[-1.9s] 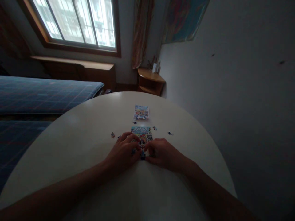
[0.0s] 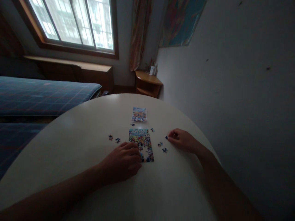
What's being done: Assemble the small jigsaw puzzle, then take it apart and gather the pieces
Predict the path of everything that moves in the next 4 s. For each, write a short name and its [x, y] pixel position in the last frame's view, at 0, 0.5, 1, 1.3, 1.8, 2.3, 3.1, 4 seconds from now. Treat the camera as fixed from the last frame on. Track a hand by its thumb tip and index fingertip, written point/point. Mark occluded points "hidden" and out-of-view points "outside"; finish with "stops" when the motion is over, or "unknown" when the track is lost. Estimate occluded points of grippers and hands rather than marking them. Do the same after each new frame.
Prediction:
dark blue and white puzzle piece: [167, 138] [160, 138] [147, 148] [143, 152] [142, 155] stops
left hand: [139, 164]/[140, 164] [139, 165]/[140, 164] [138, 166]/[141, 165] [138, 166]/[141, 165] [139, 166]/[142, 164] [139, 166]/[141, 164] [122, 133]/[125, 128] [129, 136]/[134, 126]
right hand: [168, 139]/[169, 138] [160, 140]/[159, 137] [148, 151]/[148, 148] [145, 152]/[146, 152] [145, 154]/[147, 154] [146, 157]/[147, 158] [164, 140]/[162, 139] [160, 142]/[158, 140]

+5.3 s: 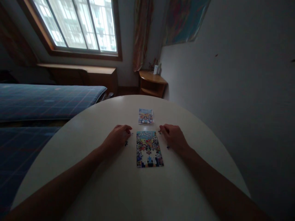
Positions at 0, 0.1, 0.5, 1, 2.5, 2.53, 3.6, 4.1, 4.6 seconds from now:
dark-tipped pale puzzle piece: [131, 133] [131, 133] [130, 136] [145, 152] hidden hidden hidden hidden hidden
blue puzzle piece: [126, 143] [126, 143] [126, 143] hidden hidden hidden [125, 144] [130, 149] [146, 147]
left hand: [129, 134]/[131, 130] [129, 134]/[130, 132] [127, 136]/[128, 136] [141, 152]/[144, 154] [139, 154]/[143, 147] [139, 154]/[143, 147] [125, 144]/[125, 143] [129, 148]/[130, 146] [143, 149]/[144, 150]
right hand: [159, 127]/[162, 135] [159, 128]/[162, 136] [156, 133]/[160, 141] [154, 157]/[154, 155] [155, 164]/[147, 163] [155, 164]/[147, 163] [172, 143]/[171, 143] [170, 141]/[171, 142] [150, 150]/[147, 145]

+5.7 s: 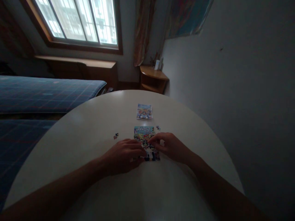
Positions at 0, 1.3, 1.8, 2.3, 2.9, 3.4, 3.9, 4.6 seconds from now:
left hand: [143, 159]/[146, 159] [135, 149]/[135, 151] [134, 150]/[134, 152] [135, 151]/[137, 151] [136, 158]/[142, 155] [135, 158]/[140, 156] [131, 152]/[134, 150] [129, 156]/[133, 154]
right hand: [153, 145]/[148, 144] [146, 148]/[144, 147] [142, 149]/[141, 149] [145, 146]/[141, 146] [158, 136]/[156, 135] [167, 133]/[165, 133] [150, 148]/[147, 147] [142, 152]/[138, 153]

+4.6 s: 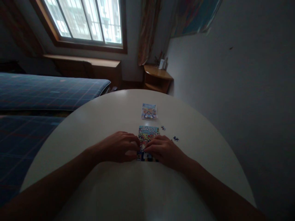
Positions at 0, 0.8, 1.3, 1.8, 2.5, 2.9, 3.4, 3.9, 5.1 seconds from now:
navy and white puzzle piece: [176, 139] [176, 139] [176, 139] [176, 139] [176, 138] [174, 140] [160, 149] [154, 150] [154, 150]
left hand: [136, 155]/[139, 153] [136, 157]/[141, 154] [135, 157]/[141, 153] [137, 154]/[141, 152] [128, 137]/[129, 136] [142, 156]/[147, 154] [149, 160]/[154, 159] [150, 167]/[154, 165] [150, 169]/[154, 165]
right hand: [148, 151]/[145, 152] [146, 152]/[143, 148] [148, 153]/[143, 153] [175, 135]/[173, 135] [178, 141]/[178, 138] [177, 143]/[177, 140] [165, 153]/[160, 151] [159, 152]/[155, 152] [160, 153]/[154, 150]

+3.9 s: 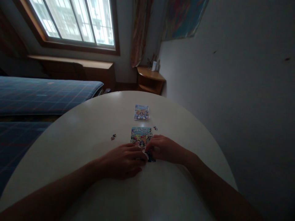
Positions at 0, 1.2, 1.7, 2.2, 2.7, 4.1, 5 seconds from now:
multicolored puzzle piece: hidden hidden hidden [163, 141] [162, 143] [147, 145] [145, 146]
pink and black puzzle piece: [113, 137] [113, 137] [113, 137] [116, 138] [118, 139] [122, 137] [122, 137]
left hand: [141, 168]/[145, 166] [141, 170]/[145, 166] [140, 168]/[146, 166] [114, 135]/[114, 132] [116, 140]/[118, 139] [141, 174]/[145, 170] [142, 175]/[146, 170]
right hand: [151, 152]/[146, 152] [151, 153]/[146, 151] [155, 148]/[152, 148] [164, 144]/[163, 139] [164, 145]/[164, 143] [149, 146]/[147, 146] [146, 147]/[144, 147]

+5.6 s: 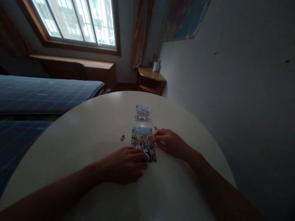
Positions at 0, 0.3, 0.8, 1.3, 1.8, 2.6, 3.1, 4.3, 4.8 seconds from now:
pale blue and pink puzzle piece: [156, 128] [155, 128] [164, 137] [164, 138] [163, 139] [146, 145] [144, 147] hidden hidden
left hand: [142, 173]/[146, 170] [142, 170]/[145, 168] [122, 136]/[121, 135] [122, 138]/[124, 136] [135, 146]/[136, 145] [141, 149]/[142, 147] [141, 151]/[144, 150] [122, 136]/[122, 132] [123, 137]/[123, 137]
right hand: [156, 142]/[151, 143] [159, 133]/[155, 127] [165, 139]/[161, 137] [166, 141]/[163, 136] [164, 142]/[163, 139] [147, 147]/[146, 146] [151, 150]/[147, 149] [146, 157]/[140, 153] [147, 156]/[142, 154]

